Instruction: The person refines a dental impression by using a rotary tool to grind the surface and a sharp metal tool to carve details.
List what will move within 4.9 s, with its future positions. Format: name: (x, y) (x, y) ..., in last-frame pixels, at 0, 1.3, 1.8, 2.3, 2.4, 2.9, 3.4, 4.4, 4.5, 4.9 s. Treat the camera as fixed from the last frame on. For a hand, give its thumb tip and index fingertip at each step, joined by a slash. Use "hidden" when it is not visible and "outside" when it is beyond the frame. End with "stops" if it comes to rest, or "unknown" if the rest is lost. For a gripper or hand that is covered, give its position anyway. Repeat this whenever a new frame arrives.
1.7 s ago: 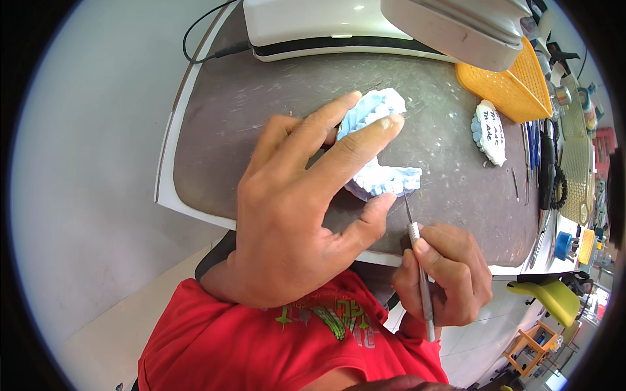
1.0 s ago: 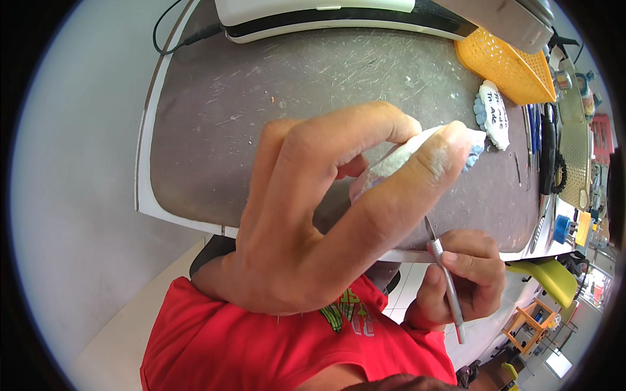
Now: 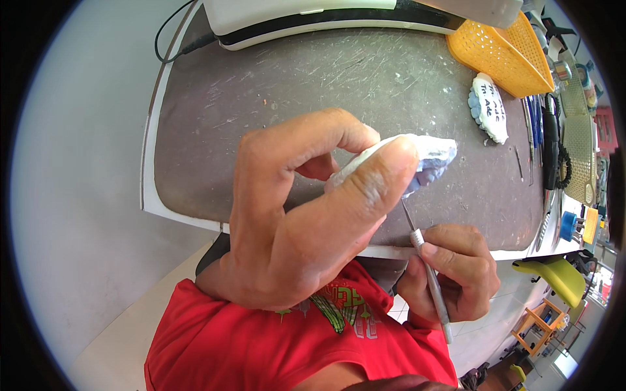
light blue horseshoe-shaped dental cast: (411, 159) (355, 152) (352, 148) (353, 136) (351, 130) (350, 121) (367, 137) (366, 148) stops
metal scalpel: (429, 269) (453, 264) (436, 255) (466, 256) (468, 258) (469, 278) (456, 282) (432, 268) stops
left hand: (377, 207)/(402, 139) (371, 200)/(341, 82) (367, 194)/(330, 71) (351, 179)/(355, 94) (348, 175)/(359, 110) (368, 185)/(380, 145) (390, 212)/(388, 183) (370, 209)/(390, 190) (370, 209)/(391, 190) (369, 209)/(394, 195)
right hand: (401, 246)/(428, 245) (424, 248)/(456, 236) (405, 236)/(432, 227) (446, 241)/(469, 215) (452, 243)/(473, 213) (449, 244)/(473, 224) (428, 235)/(454, 239) (413, 226)/(429, 239) (414, 224)/(429, 237) (409, 225)/(426, 237)

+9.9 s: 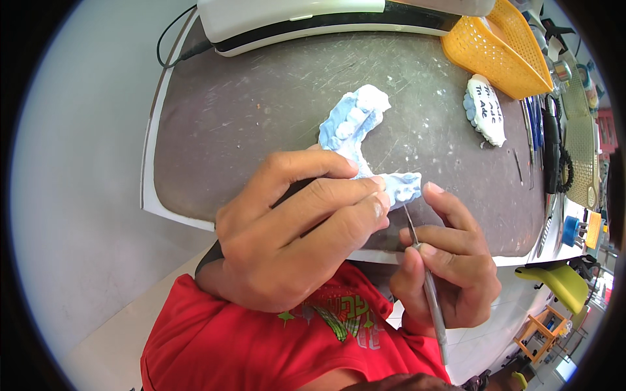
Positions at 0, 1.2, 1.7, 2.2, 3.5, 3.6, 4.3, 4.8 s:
right hand: (408, 242)/(427, 250) (408, 245)/(427, 245) (402, 238)/(419, 242) (406, 250)/(425, 247) (405, 246)/(426, 252) (407, 245)/(428, 251) (405, 237)/(424, 242) (397, 236)/(418, 235)

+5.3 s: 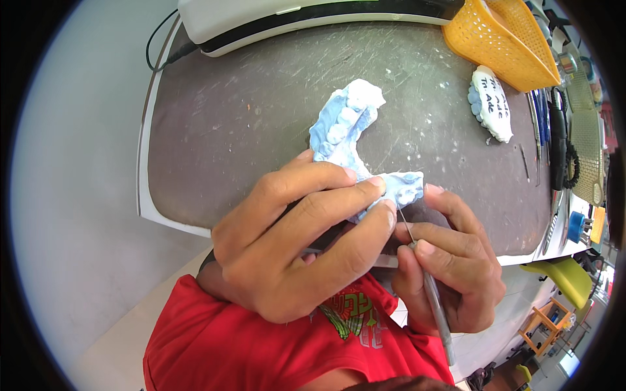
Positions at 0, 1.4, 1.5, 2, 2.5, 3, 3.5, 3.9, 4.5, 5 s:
metal scalpel: (428, 280) (425, 281) (423, 279) (424, 279) (424, 285) (415, 282) (416, 285) (426, 285) stops
right hand: (405, 242)/(424, 241) (399, 241)/(422, 239) (397, 240)/(421, 239) (396, 238)/(421, 235) (397, 246)/(420, 241) (390, 237)/(416, 238) (385, 232)/(414, 236) (396, 245)/(423, 244) (384, 245)/(415, 239) (385, 241)/(418, 238)

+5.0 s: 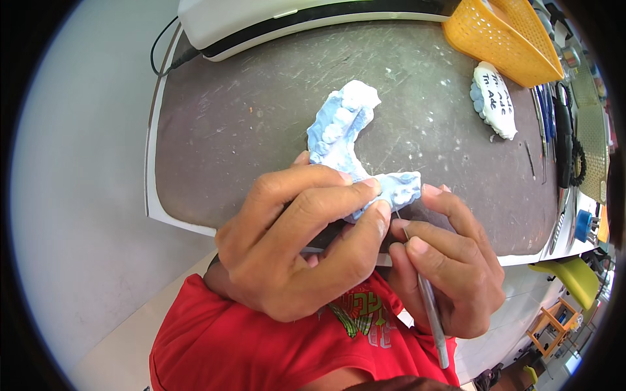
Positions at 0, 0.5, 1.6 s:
left hand: (368, 213)/(382, 203) (367, 211)/(386, 207) (376, 210)/(373, 193)
right hand: (389, 241)/(420, 237) (385, 240)/(420, 233) (403, 236)/(426, 245)

